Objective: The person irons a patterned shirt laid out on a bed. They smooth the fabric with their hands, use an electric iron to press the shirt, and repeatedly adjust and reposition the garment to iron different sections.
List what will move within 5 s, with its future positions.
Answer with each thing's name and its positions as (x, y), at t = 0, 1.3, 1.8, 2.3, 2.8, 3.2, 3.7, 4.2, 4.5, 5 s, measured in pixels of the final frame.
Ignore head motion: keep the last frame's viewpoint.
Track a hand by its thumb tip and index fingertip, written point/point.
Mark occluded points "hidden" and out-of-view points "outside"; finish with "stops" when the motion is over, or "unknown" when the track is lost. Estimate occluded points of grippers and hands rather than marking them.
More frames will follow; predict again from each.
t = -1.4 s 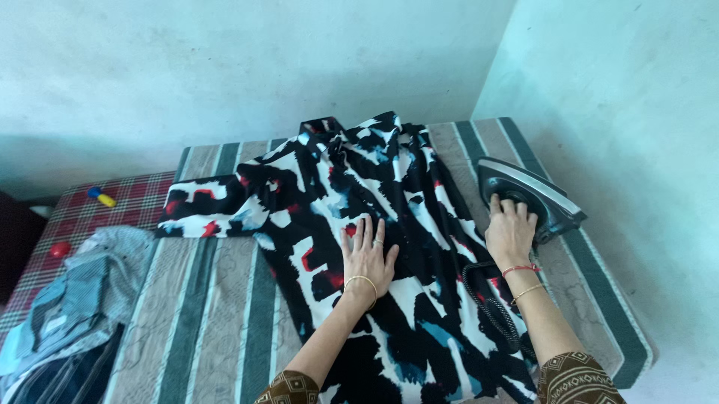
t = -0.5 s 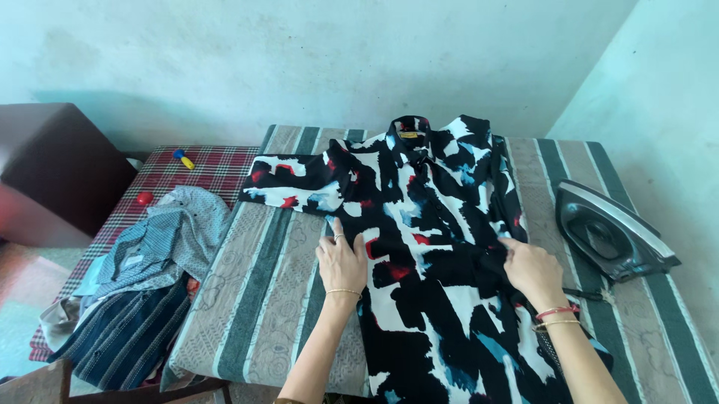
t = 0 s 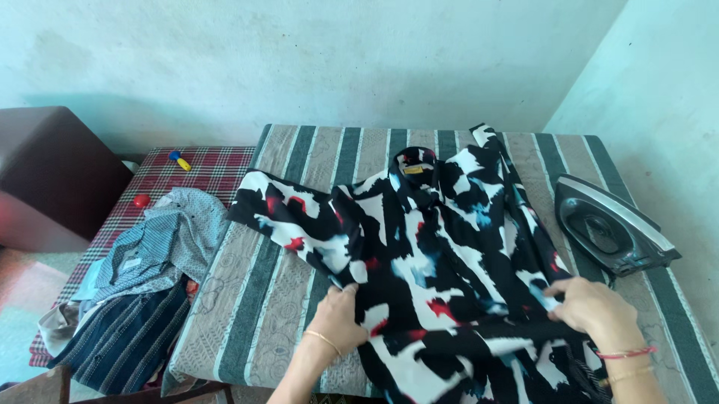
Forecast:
black, white and red patterned shirt: (444, 281) (386, 226) stops
black and silver electric iron: (612, 230) (523, 229) (401, 255) (375, 214) (390, 287) (365, 223) (369, 257) (376, 274) (373, 213) (408, 257)
left hand: (370, 330)/(351, 279) (412, 259)/(389, 226) (356, 251)/(338, 224) (356, 251)/(339, 225) (333, 225)/(327, 203) (331, 224)/(325, 203) (330, 226)/(326, 203) (330, 225)/(325, 203) (329, 226)/(325, 202) (345, 223)/(324, 202)
right hand: (550, 317)/(546, 292) (521, 203)/(541, 210) (394, 223)/(410, 225) (367, 181)/(382, 185) (386, 260)/(403, 256) (358, 191)/(372, 195) (364, 226)/(378, 223) (374, 248)/(388, 240) (365, 183)/(380, 184) (406, 226)/(418, 214)

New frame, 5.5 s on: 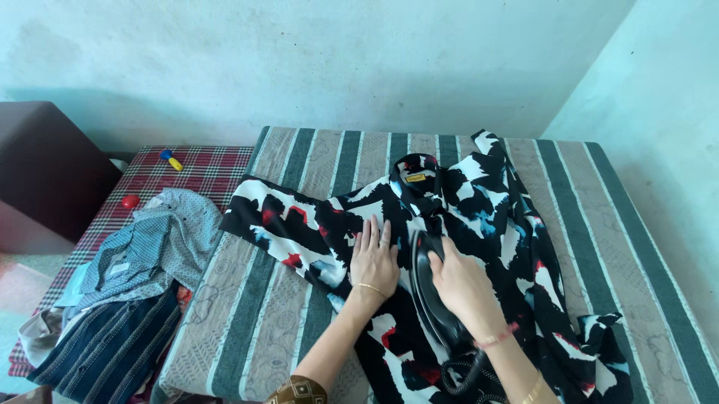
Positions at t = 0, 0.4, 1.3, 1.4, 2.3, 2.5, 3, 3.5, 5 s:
black, white and red patterned shirt: (494, 281) (494, 281) (494, 281) (494, 281) (494, 281) (494, 281) (421, 289) (321, 286) (299, 278)
black and silver electric iron: (438, 294) (412, 236) (464, 291) (490, 278) (626, 256) (619, 258) stops
left hand: (395, 246)/(384, 216) (386, 249)/(379, 220) (414, 254)/(405, 224) (438, 257)/(431, 226) (503, 283)/(488, 246) (457, 263)/(409, 230) (348, 214)/(327, 207) (194, 209)/(181, 217) (346, 216)/(356, 202)
right hand: (433, 254)/(443, 243) (403, 202)/(413, 194) (470, 262)/(466, 277) (496, 255)/(493, 268) (570, 264)/(581, 248) (525, 250)/(552, 234) (508, 260)/(536, 259) (332, 353)/(345, 360) (502, 223)/(502, 211)

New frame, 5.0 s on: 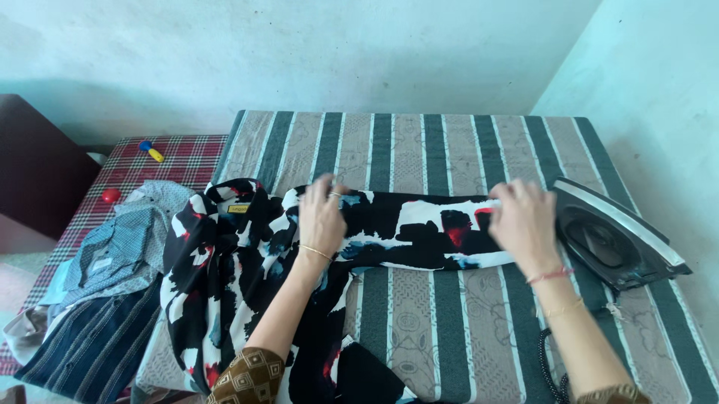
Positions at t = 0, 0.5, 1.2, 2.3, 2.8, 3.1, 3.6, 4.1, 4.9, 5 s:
black, white and red patterned shirt: (281, 269) (320, 280) (319, 275) (283, 278) (284, 271) (268, 271) (294, 280) (303, 276) (286, 268) (285, 270)
left hand: (333, 204)/(344, 189) (350, 208)/(344, 190) (321, 192)/(320, 186) (362, 298)/(368, 235) (331, 287)/(353, 246) (338, 285)/(342, 240) (320, 193)/(317, 189) (314, 207)/(324, 174) (361, 284)/(384, 265) (361, 285)/(382, 269)
right hand: (495, 208)/(495, 195) (358, 302)/(356, 283) (369, 273)/(365, 261) (429, 283)/(424, 261) (425, 294)/(427, 262) (434, 278)/(423, 264) (354, 291)/(348, 281) (361, 299)/(348, 287) (505, 262)/(493, 243) (522, 264)/(507, 244)

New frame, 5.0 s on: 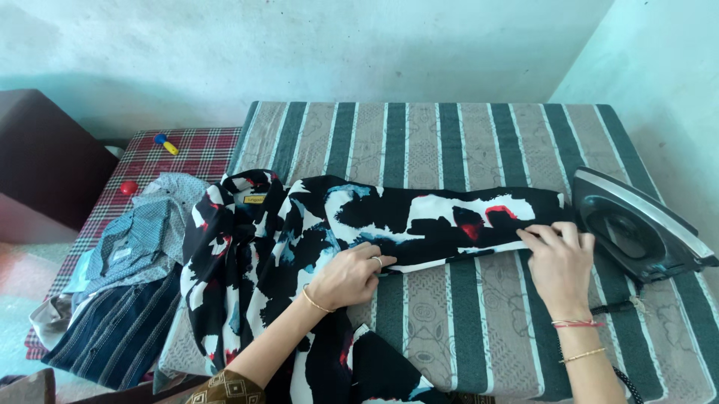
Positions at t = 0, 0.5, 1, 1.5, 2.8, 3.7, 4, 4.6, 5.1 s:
black and silver electric iron: (638, 228) (638, 228) (638, 228) (599, 209) (419, 215) (411, 219) (401, 207) (405, 274) (374, 209)
left hand: (371, 274)/(392, 258) (404, 253)/(393, 209) (385, 205)/(356, 170) (539, 268)/(546, 232) (389, 225)/(372, 196) (378, 213)/(364, 185) (370, 207)/(360, 181) (362, 206)/(354, 182) (340, 212)/(331, 188)
right hand: (534, 250)/(519, 230) (398, 236)/(404, 204) (483, 209)/(484, 190) (539, 228)/(551, 218) (420, 176)/(427, 159) (409, 182)/(410, 168) (398, 171)/(400, 157) (408, 240)/(409, 219) (372, 171)/(375, 158)

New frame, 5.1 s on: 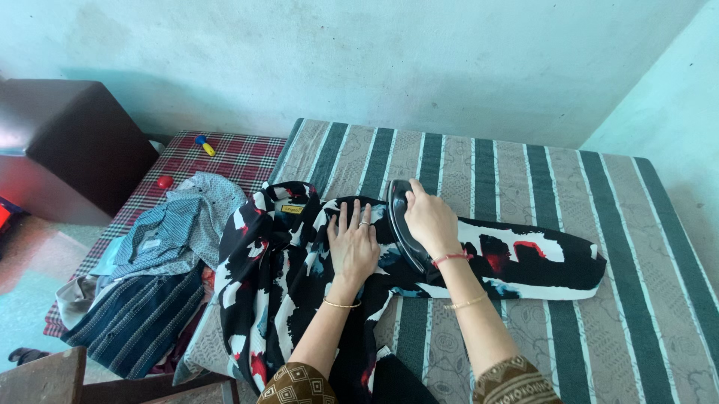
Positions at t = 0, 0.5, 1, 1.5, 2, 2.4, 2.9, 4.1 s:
black and silver electric iron: (413, 230) (418, 297) (388, 220) (408, 288) (380, 245) (381, 249) (403, 293) (387, 241)
left hand: (372, 229)/(366, 204) (372, 228)/(364, 204) (351, 226)/(348, 196) (348, 231)/(344, 194) (344, 217)/(331, 190) (343, 213)/(329, 189) (343, 213)/(331, 190) (361, 218)/(350, 199)
right hand: (409, 194)/(412, 181) (418, 265)/(416, 245) (385, 183)/(387, 173) (407, 260)/(402, 235) (379, 213)/(380, 199) (378, 217)/(380, 202) (403, 263)/(401, 237) (385, 206)/(392, 189)

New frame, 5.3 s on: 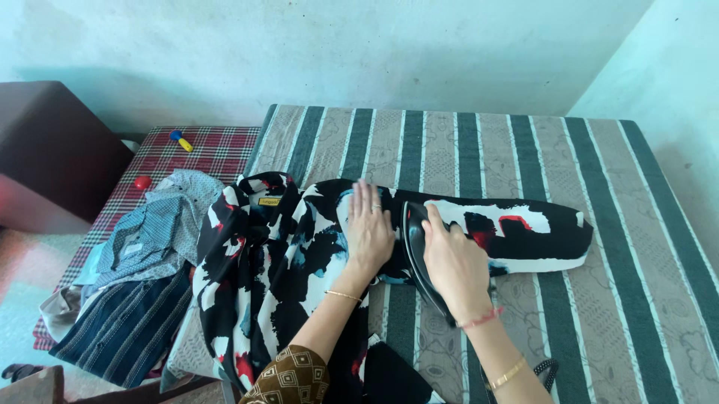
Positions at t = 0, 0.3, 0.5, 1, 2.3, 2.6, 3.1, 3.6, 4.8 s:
black, white and red patterned shirt: (315, 269) (315, 269) (315, 269) (315, 269) (290, 260) (289, 253) stops
black and silver electric iron: (427, 261) (426, 205) (433, 217) (456, 267) (479, 253) stops
left hand: (389, 212)/(373, 182) (395, 210)/(388, 183) (399, 210)/(386, 182) (399, 214)/(383, 186) (516, 225)/(520, 211) (553, 229)/(557, 219) (532, 240)/(532, 235) (533, 252)/(551, 236) (542, 191)/(541, 171)
right hand: (425, 226)/(431, 203) (423, 173)/(428, 157) (430, 183)/(436, 167) (459, 234)/(467, 211) (566, 235)/(576, 239) (550, 273)/(549, 267) (586, 249)/(585, 248) (593, 240)/(619, 244) (677, 202)/(706, 214)

